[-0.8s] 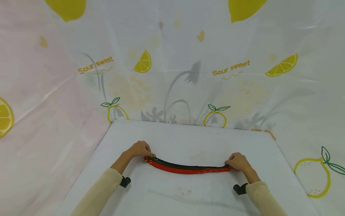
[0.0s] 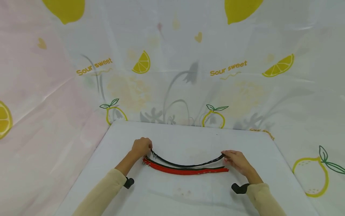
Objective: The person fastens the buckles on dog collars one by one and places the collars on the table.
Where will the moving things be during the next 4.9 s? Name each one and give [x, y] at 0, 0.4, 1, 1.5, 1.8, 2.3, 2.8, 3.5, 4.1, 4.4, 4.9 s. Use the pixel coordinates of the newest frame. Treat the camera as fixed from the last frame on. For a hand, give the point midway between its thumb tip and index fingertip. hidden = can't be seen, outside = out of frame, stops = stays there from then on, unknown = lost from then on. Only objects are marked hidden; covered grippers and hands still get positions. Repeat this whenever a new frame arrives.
black dog collar: [187, 166] [188, 165] [186, 165] [185, 161] [186, 162] [189, 159] [190, 160] [190, 161] [192, 161] [191, 161] [190, 163]
left hand: [148, 149] [152, 141] [151, 137] [155, 131] [166, 132] [180, 143] [182, 146] [185, 154] [181, 151] stops
right hand: [221, 152] [218, 149] [210, 154] [208, 145] [201, 143] [192, 148] [191, 151] [187, 155] [189, 152] stops

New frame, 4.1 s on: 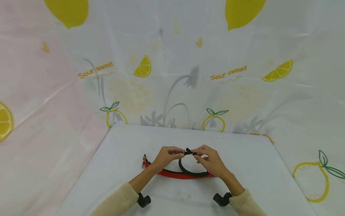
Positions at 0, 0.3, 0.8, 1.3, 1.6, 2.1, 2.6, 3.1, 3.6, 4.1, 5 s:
black dog collar: [192, 164] [191, 165] [190, 166] [191, 168] [189, 167] [191, 167] [189, 168] [188, 168] [189, 167] [189, 170] [190, 171]
right hand: [190, 155] [191, 155] [191, 157] [191, 160] [194, 161] [194, 160] [190, 160] [196, 166] [195, 162] [192, 163] [195, 162]

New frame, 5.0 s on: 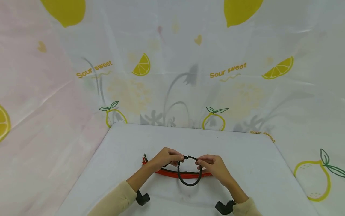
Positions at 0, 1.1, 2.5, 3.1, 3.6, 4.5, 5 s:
black dog collar: [189, 170] [188, 167] [185, 162] [186, 164] [185, 165] [184, 165] [180, 163]
left hand: [181, 159] [177, 154] [180, 151] [178, 154] [175, 158] [172, 157] [173, 152]
right hand: [195, 161] [194, 160] [192, 158] [192, 159] [194, 160] [193, 164] [190, 167]

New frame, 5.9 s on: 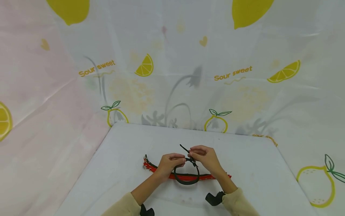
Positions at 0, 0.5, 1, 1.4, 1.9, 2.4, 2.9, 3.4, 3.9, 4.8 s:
black dog collar: [187, 170] [186, 169] [184, 170] [183, 172] [184, 174] [182, 166] [186, 164] [190, 168] [188, 169] [190, 160]
left hand: [182, 159] [184, 157] [182, 157] [183, 159] [184, 161] [177, 152] [175, 154] [173, 158] [174, 160] [166, 164]
right hand: [188, 152] [188, 153] [192, 159] [192, 162] [189, 161] [190, 166] [194, 162] [198, 162] [196, 163] [198, 156]

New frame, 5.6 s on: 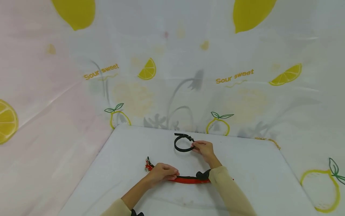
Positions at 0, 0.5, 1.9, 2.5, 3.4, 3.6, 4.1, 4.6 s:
dark green dog collar: [187, 177] [187, 177] [187, 177] [186, 177] [184, 172] [184, 172] [184, 170] [183, 166]
left hand: [174, 172] [175, 174] [150, 156] [145, 159] [147, 148] stops
right hand: [191, 143] [184, 143] [220, 166] [224, 177] [221, 168] [221, 164] [215, 163] [217, 161]

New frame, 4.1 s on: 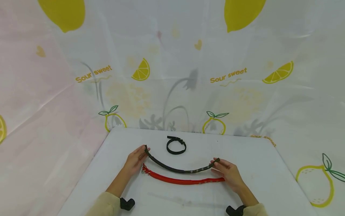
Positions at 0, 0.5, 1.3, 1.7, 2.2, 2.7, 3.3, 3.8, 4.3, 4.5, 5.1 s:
dark green dog collar: [181, 171] [180, 167] [183, 169] [184, 169] [184, 171] [185, 172] [187, 174] [190, 178] [191, 182] stops
left hand: [141, 147] [142, 148] [144, 148] [145, 150] [146, 150] [152, 149] [168, 153] [178, 160] [182, 169] stops
right hand: [212, 162] [213, 161] [216, 161] [215, 164] [216, 162] [214, 160] [203, 161] [193, 168] [190, 174] [188, 175] [194, 177]

